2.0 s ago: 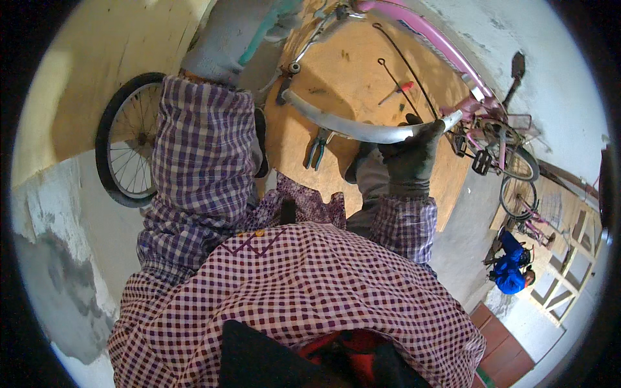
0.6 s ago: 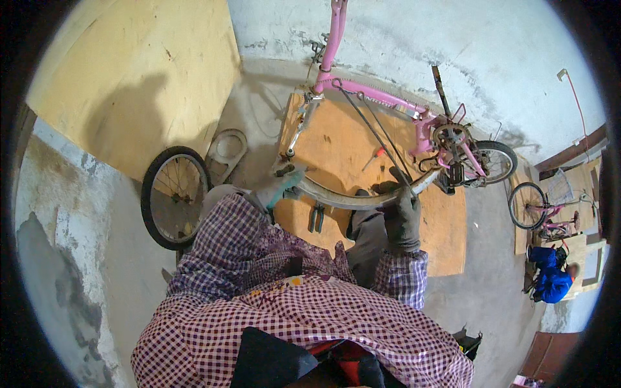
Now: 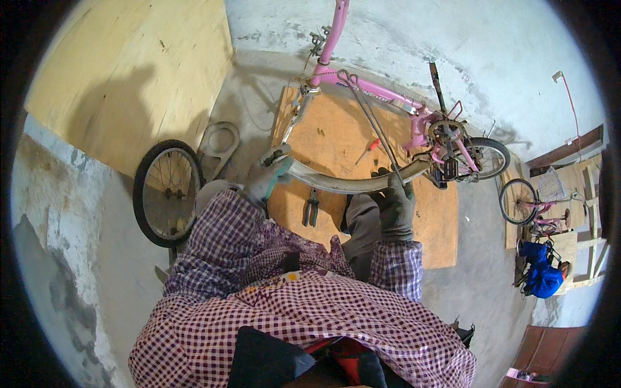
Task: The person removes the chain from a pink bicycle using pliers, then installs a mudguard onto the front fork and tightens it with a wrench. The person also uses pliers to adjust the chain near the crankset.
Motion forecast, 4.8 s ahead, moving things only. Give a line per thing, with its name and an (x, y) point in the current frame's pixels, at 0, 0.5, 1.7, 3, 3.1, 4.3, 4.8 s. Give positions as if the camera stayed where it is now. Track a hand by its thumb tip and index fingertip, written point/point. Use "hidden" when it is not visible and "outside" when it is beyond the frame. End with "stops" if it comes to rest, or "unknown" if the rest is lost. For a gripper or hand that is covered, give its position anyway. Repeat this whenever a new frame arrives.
silver metal mudguard with wire stays: (353, 186) (351, 191) (357, 155) (355, 148) (355, 149) (382, 118) (372, 122)
left hand: (285, 160)/(287, 151) (295, 166)/(298, 159) (285, 109)/(286, 101) (284, 116)/(289, 93) (284, 117)/(289, 94) (233, 117)/(238, 100) (235, 108)/(233, 96)
right hand: (394, 176)/(389, 169) (396, 179)/(394, 170) (401, 165)/(400, 155) (406, 161)/(405, 150) (406, 161)/(406, 151) (438, 137)/(442, 125) (422, 136)/(424, 125)

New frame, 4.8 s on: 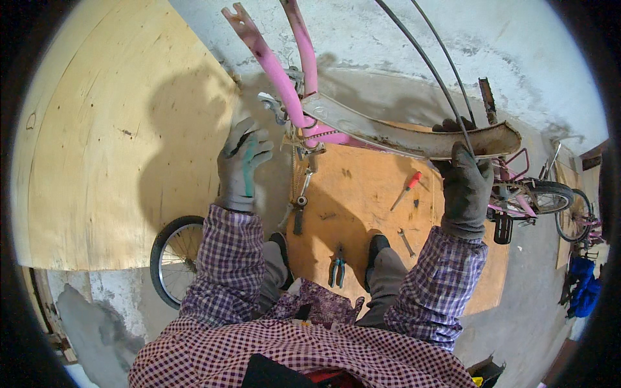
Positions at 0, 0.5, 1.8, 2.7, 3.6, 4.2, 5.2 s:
silver metal mudguard with wire stays: (400, 139) (392, 125) (370, 112) (372, 118) (363, 120) stops
left hand: (250, 136)/(252, 124) (253, 135)/(253, 118) (252, 103)/(261, 90) (247, 107)/(256, 98) (247, 107)/(253, 96) (235, 106)/(248, 94) (241, 109)/(244, 93)
right hand: (459, 150)/(460, 135) (443, 126)/(442, 113) (438, 98)/(430, 79) (445, 113)/(432, 98) (430, 119)/(426, 106) (424, 124)/(422, 113) (420, 119)/(418, 100)

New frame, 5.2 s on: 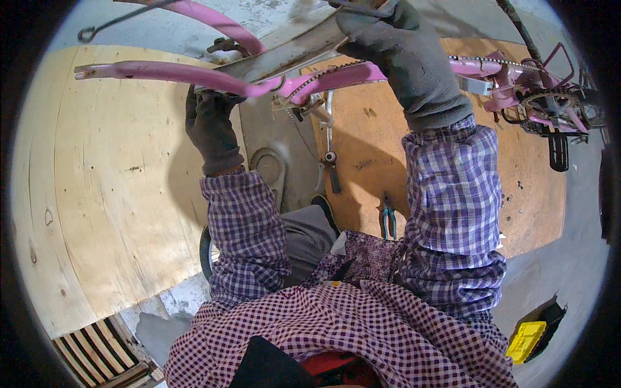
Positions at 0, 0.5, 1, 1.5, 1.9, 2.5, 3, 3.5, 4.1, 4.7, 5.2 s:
left hand: (203, 93)/(203, 78) (206, 91)/(212, 79) (208, 87)/(211, 76) (228, 91)/(216, 73) (207, 96)/(211, 74) (239, 86)/(229, 70) (231, 92)/(211, 68) (240, 85)/(205, 73) (263, 76)/(201, 81) (264, 68)/(224, 75) (278, 69)/(262, 65)
right hand: (339, 11)/outside (335, 17)/outside (332, 15)/outside (329, 18)/(337, 9) (342, 16)/(348, 6) (352, 26)/(352, 11) (361, 25)/(364, 11) (355, 23)/(352, 12) (346, 15)/(348, 8) (349, 27)/(356, 17) (362, 27)/(358, 12)

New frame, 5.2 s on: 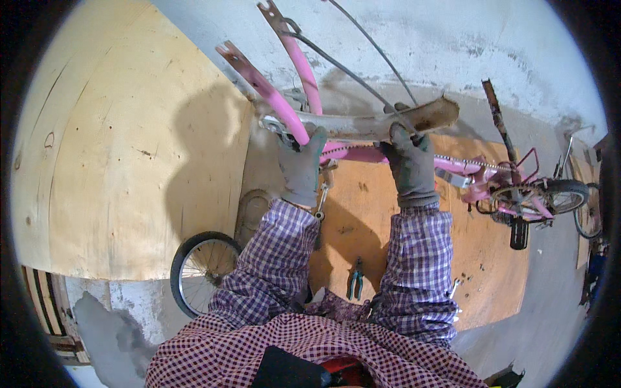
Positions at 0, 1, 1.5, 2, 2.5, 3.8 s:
left hand: (322, 132)/(307, 121) (316, 130)/(295, 116) (298, 143)/(262, 116) (316, 135)/(305, 112) (319, 141)/(301, 112) (287, 135)/(299, 118)

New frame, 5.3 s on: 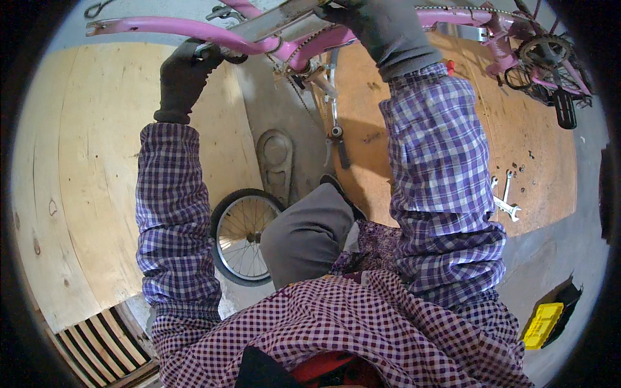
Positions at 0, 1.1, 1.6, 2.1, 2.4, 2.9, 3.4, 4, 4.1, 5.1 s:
silver metal mudguard with wire stays: (296, 12) (289, 9) (288, 8) (286, 14) (281, 15) (282, 15) (284, 20) (271, 17) (274, 16) hidden
left hand: (217, 49)/(214, 54) (213, 63)/(212, 52) (274, 63)/(256, 37) (274, 34)/(265, 39) (259, 40)/(254, 45) (256, 42)/(251, 47) (252, 49)/(245, 56) (247, 44)/(242, 42) (247, 43)/(242, 41) (162, 56)/(181, 35)
right hand: outside outside outside outside outside outside (301, 16)/(318, 1) (293, 122)/(322, 123) (313, 123)/(338, 126) (485, 176)/(490, 181)

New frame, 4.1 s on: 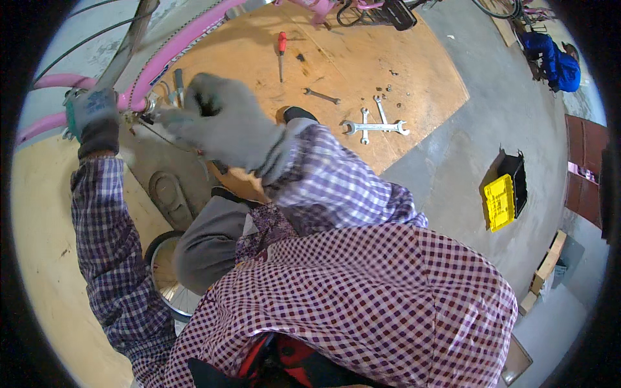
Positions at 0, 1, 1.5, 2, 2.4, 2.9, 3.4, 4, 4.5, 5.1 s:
silver metal mudguard with wire stays: (122, 58) hidden hidden hidden (134, 10) outside (132, 10) stops
small metal nut: hidden hidden hidden (342, 110) (308, 37) (144, 46) hidden hidden hidden hidden
left hand: (106, 93)/(102, 93) (46, 134)/(55, 107) (46, 133)/(55, 104) (56, 124)/(63, 107) (100, 49)/(103, 50) (107, 54)/(108, 55) (101, 51)/(104, 48) (100, 58)/(102, 53) (101, 59)/(104, 54) (97, 64)/(100, 62)
right hand: (171, 125)/(192, 119) (360, 111)/(366, 113) (358, 114)/(363, 112) (343, 108)/(342, 113) (310, 32)/(305, 39) (144, 36)/(147, 44) (124, 42)/(118, 52) (114, 49)/(115, 49) (115, 51)/(114, 55) (111, 63)/(112, 61)

